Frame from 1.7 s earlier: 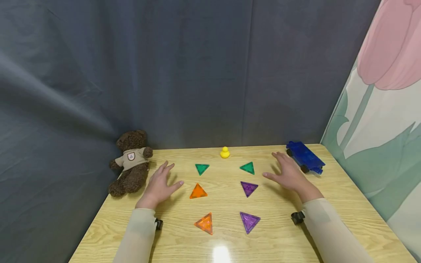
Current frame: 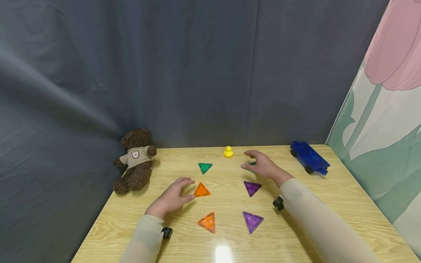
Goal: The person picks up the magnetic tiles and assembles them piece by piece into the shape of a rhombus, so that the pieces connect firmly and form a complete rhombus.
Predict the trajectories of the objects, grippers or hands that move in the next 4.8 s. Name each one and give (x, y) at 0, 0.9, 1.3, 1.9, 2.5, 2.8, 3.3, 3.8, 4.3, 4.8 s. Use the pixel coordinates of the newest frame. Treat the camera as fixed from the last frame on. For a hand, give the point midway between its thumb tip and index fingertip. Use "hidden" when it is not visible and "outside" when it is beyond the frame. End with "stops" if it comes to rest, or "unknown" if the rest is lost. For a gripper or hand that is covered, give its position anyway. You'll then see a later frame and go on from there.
orange triangular magnetic tile: (201, 191) (203, 191) (196, 187) (191, 186) stops
left hand: (199, 188) (205, 195) (201, 193) (196, 191) stops
right hand: (248, 159) (238, 161) (232, 162) (225, 165) (221, 167) (219, 166) (213, 166) (210, 166) stops

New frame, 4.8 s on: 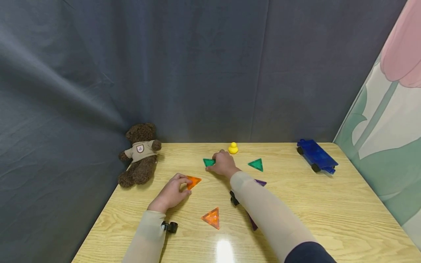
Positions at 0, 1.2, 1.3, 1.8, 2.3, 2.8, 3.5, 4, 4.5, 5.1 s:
orange triangular magnetic tile: (193, 181) (194, 180) (195, 181) (197, 181) (200, 181) (202, 180) stops
green triangular magnetic tile: (209, 162) (219, 164) (219, 164) (220, 163) (222, 160) (220, 164) (214, 167) (211, 169) (208, 171) (206, 172)
right hand: (214, 165) (224, 164) (224, 163) (228, 163) (230, 160) (226, 164) (222, 168) (220, 170) (217, 172) (216, 177)

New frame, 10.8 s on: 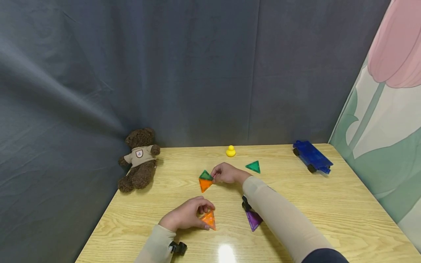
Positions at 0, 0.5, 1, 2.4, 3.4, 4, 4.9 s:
orange triangular magnetic tile: (209, 219) (207, 216) (206, 211) (192, 186) (194, 183) (195, 182) (199, 182)
left hand: (217, 218) (214, 215) (212, 209) (196, 184) (197, 181) (200, 180) (204, 180)

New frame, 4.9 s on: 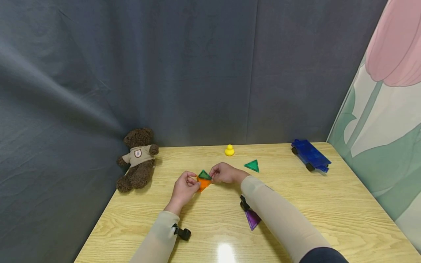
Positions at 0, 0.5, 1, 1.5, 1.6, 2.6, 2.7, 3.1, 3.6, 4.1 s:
right hand: (216, 180) (216, 181) (216, 181) (216, 181) (216, 181) (220, 180) (221, 180) (229, 178) (245, 176) (257, 182)

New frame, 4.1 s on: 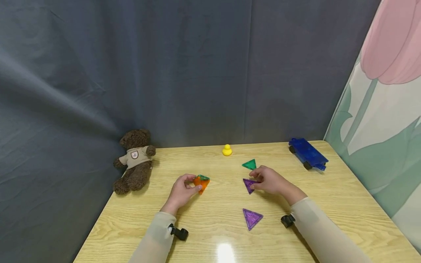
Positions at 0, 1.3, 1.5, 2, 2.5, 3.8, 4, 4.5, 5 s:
purple triangular magnetic tile: (250, 185) (262, 187) (264, 186) (271, 183) (275, 181) (284, 176) stops
left hand: (204, 182) (206, 182) (205, 182) (205, 181) (211, 180) (248, 222) (250, 227) (251, 230) (251, 230)
right hand: (255, 182) (269, 189) (273, 188) (280, 182) (284, 179) (295, 174) stops

